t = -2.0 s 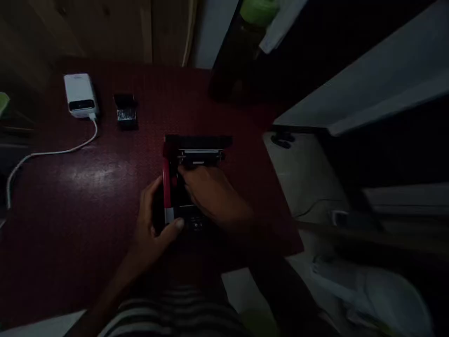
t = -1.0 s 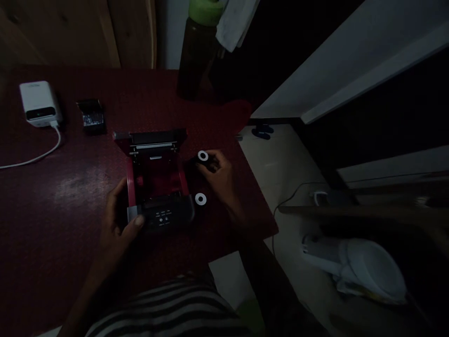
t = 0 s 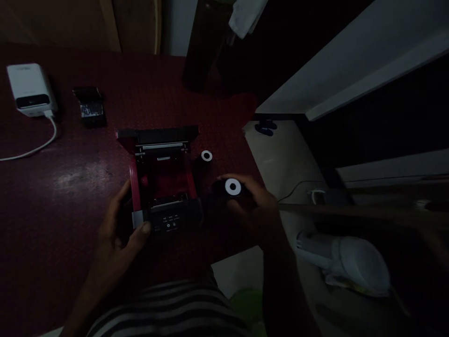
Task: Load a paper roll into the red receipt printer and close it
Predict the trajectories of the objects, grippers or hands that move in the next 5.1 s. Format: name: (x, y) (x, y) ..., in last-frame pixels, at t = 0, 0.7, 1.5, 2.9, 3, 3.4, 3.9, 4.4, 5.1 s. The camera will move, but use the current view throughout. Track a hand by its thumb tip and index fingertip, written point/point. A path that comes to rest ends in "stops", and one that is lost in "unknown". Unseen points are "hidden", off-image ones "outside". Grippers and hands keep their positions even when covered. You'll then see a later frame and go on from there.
red and black receipt printer: (164, 185) (163, 187) (164, 184) (164, 188) (165, 188) (165, 190) (164, 195) (165, 199) (163, 189)
black paper roll with white end, narrow core: (230, 191) (197, 186) (155, 180) hidden hidden hidden hidden hidden (160, 194)
left hand: (149, 216)/(131, 179) (145, 222)/(132, 187) (118, 192)/(120, 173) (149, 192)/(133, 159) (149, 193)/(133, 159) (146, 194)/(131, 163) (143, 214)/(133, 180) (142, 219)/(134, 184) (143, 221)/(133, 185)

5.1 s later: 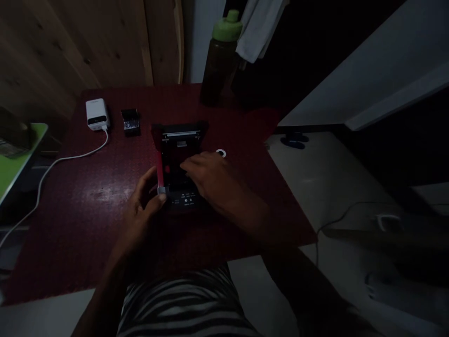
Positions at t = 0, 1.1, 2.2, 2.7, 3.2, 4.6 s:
black paper roll with white end, wide core: (220, 154) (220, 154) (220, 154) (221, 156) (266, 141) (179, 164)
black paper roll with white end, narrow core: (180, 174) (179, 166) (224, 186) (225, 185) (225, 185) hidden
right hand: (189, 173)/(179, 176) (182, 166)/(171, 163) (224, 192)/(221, 179) (226, 163)/(224, 150) (238, 158)/(233, 139) (188, 182)/(180, 192)

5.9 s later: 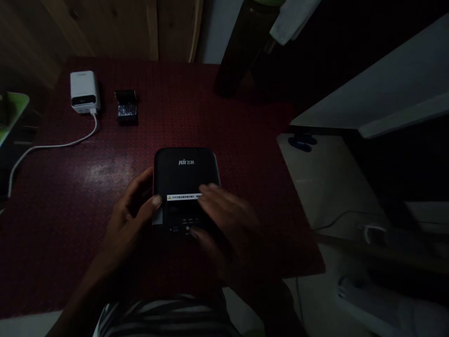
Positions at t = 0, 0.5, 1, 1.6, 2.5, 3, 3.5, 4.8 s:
red and black receipt printer: (187, 191) (186, 194) (182, 194) (182, 189) (177, 185) (181, 185) (181, 186) (177, 184)
black paper roll with white end, wide core: (182, 180) (182, 180) (182, 180) (182, 180) (177, 177) (243, 168) (221, 163) (219, 162)
black paper roll with white end, narrow core: (233, 206) (233, 206) (233, 206) (233, 206) (233, 206) (233, 206) (233, 206) (177, 182)
left hand: (161, 190)/(156, 167) (156, 211)/(151, 181) (151, 208)/(149, 181) (155, 208)/(149, 180) (155, 213)/(148, 180) stops
right hand: (198, 224)/(193, 200) (202, 233)/(230, 185) (207, 229)/(230, 186) (207, 223)/(225, 185) (179, 177)/(168, 175) (230, 172)/(231, 155) (214, 169)/(214, 161) (184, 182)/(174, 183)

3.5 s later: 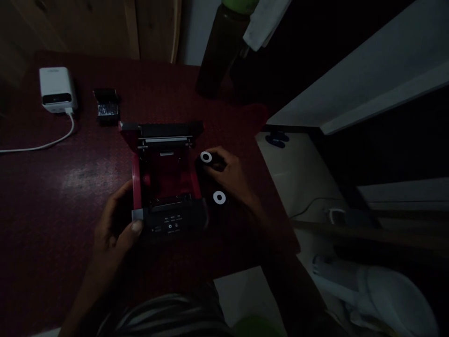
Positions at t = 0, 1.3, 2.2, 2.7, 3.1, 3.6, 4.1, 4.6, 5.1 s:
red and black receipt printer: (167, 184) (163, 183) (164, 181) (165, 188) (168, 189) (169, 189) (169, 193) (168, 185) (166, 183)
black paper roll with white end, narrow core: (218, 200) (163, 182) (158, 180) (164, 181) stops
left hand: (142, 210)/(134, 181) (141, 214)/(135, 182) (132, 211)/(129, 181) (113, 123)/(132, 135) (147, 189)/(132, 163) (147, 190)/(137, 167) (142, 207)/(133, 178) (141, 207)/(133, 177) (141, 217)/(132, 180)
right hand: (199, 167)/(199, 159) (170, 181)/(161, 183) (161, 204)/(156, 215) (170, 199)/(159, 214) (176, 210)/(162, 213) (170, 218)/(162, 211) (195, 212)/(202, 183) (195, 211)/(198, 185) (166, 183)/(157, 189)

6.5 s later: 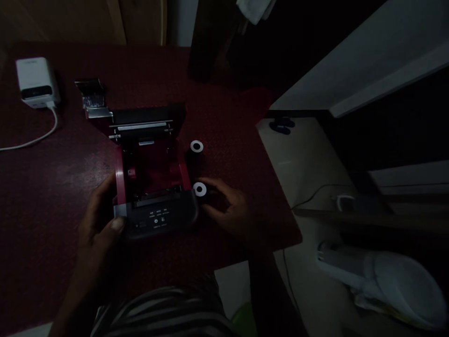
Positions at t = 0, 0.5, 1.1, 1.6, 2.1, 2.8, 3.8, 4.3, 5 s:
red and black receipt printer: (148, 177) (153, 178) (146, 173) (138, 177) (142, 176) (144, 178) (150, 184) (154, 185) (154, 183)
black paper roll with white end, wide core: (196, 152) (197, 151) (153, 177) (148, 175) (145, 174) (139, 177) stops
right hand: (203, 204)/(197, 181) (193, 159)/(192, 143) (166, 182)/(153, 175) (162, 173)/(150, 179) (159, 174)/(136, 183) (162, 185)/(152, 199) (171, 204)/(157, 198) (184, 213)/(197, 174) (178, 212)/(194, 173)

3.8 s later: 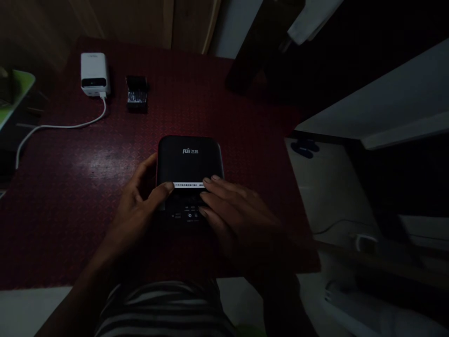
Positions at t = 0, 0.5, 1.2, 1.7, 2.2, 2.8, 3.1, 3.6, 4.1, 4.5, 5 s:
red and black receipt printer: (190, 180) (191, 182) (192, 180) (188, 171) stops
black paper roll with white end, wide core: (183, 172) (183, 172) (183, 172) (184, 168) (190, 167) (227, 154) stops
black paper roll with white end, narrow core: (226, 198) (226, 198) (226, 198) (226, 198) (226, 198) (226, 198) (226, 198) (229, 197) (188, 176) (188, 171) (180, 172)
left hand: (175, 177)/(163, 153) (164, 192)/(158, 163) (164, 190)/(157, 161) (164, 197)/(157, 164) stops
right hand: (208, 203)/(195, 194) (216, 214)/(240, 179) (211, 211)/(234, 178) (189, 174)/(176, 173) (204, 173)/(192, 165) (220, 157)/(224, 151) (228, 167)/(231, 151) (231, 199)/(225, 186) (198, 176)/(184, 176) (192, 171)/(180, 173) (186, 182)/(176, 195)

